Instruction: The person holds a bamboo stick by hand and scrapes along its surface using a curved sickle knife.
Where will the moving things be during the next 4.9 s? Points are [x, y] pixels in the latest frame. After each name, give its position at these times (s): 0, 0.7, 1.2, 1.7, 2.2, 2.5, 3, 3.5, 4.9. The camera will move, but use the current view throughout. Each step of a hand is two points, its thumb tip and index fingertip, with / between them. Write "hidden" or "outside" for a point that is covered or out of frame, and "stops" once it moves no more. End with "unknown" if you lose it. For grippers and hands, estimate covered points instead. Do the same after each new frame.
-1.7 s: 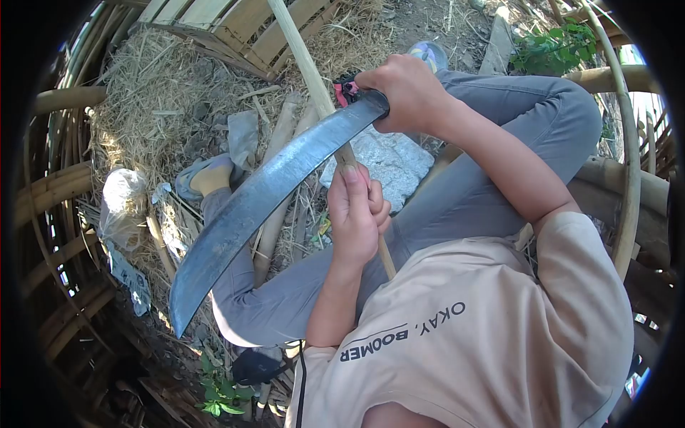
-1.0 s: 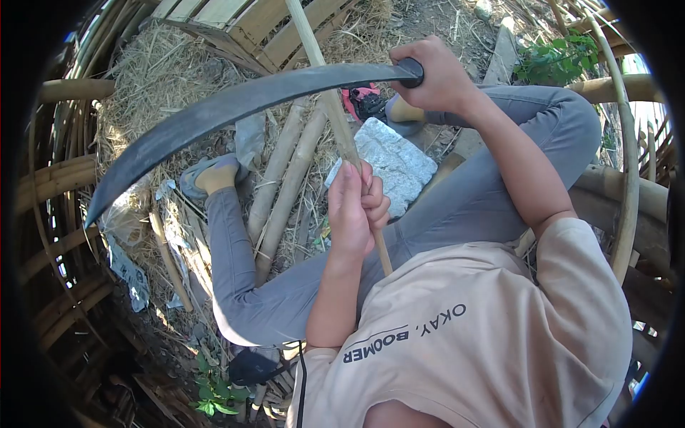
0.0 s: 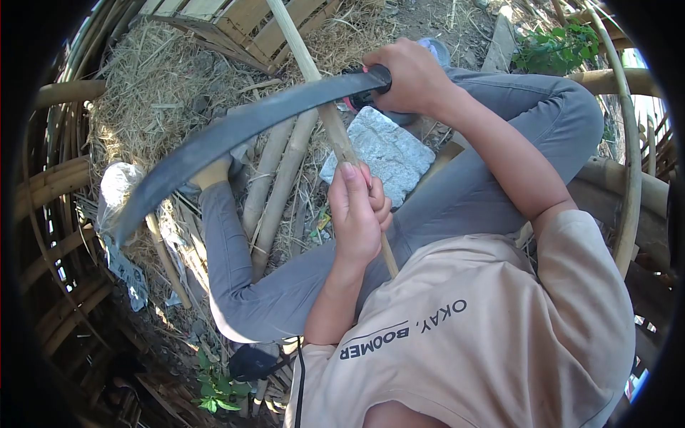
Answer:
curved sickle knife: [246, 123] [268, 176] [264, 167] [341, 1] [241, 110] [259, 163] [243, 66] outside [239, 153]
thin bamboo stick: [336, 134] [343, 128] [339, 137] [354, 131] [336, 124] [349, 131] [357, 123] [317, 121] [278, 147]
left hand: [345, 162]/[368, 182] [340, 152]/[363, 173] [339, 154]/[363, 173] [353, 155]/[376, 178] [332, 149]/[357, 171] [349, 153]/[372, 173] [359, 159]/[382, 184] [317, 147]/[346, 151] [273, 151]/[301, 158]
right hand: [378, 87]/[369, 70] [390, 116]/[371, 93] [381, 110]/[361, 83] [395, 38]/[396, 23] [379, 80]/[390, 72] [380, 108]/[366, 90] [390, 49]/[389, 33] [401, 25]/[415, 23] [378, 101]/[380, 92]

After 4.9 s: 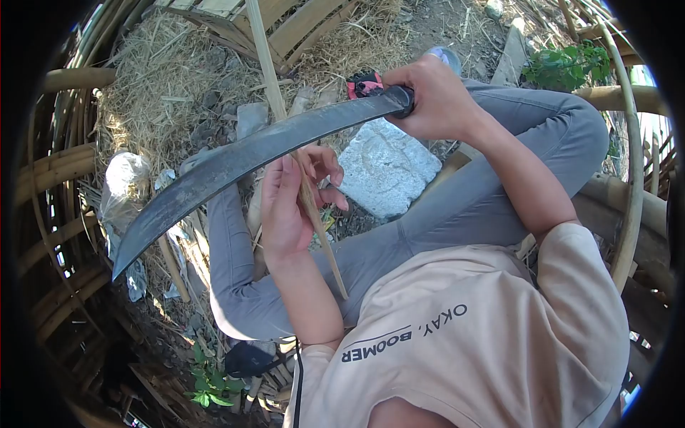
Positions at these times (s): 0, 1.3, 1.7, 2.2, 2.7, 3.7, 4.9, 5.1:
curved sickle knife: [252, 153] [275, 190] [249, 78] [261, 137] [270, 60] [256, 133] [266, 106] [259, 90]
thin bamboo stick: [292, 150] [351, 144] [379, 143] [350, 145] [357, 147] [363, 140] [374, 138] [376, 138]
left hand: [287, 153]/[314, 162] [348, 159]/[371, 170] [370, 159]/[389, 174] [349, 158]/[370, 169] [355, 163]/[375, 175] [357, 162]/[378, 180] [366, 169]/[390, 168] [374, 174]/[391, 173]
right hand: [391, 110]/[393, 101] [394, 127]/[380, 101] [410, 70]/[411, 59] [392, 112]/[381, 88] [406, 62]/[403, 41] [393, 100]/[394, 76] [406, 90]/[400, 63] [407, 84]/[402, 53]

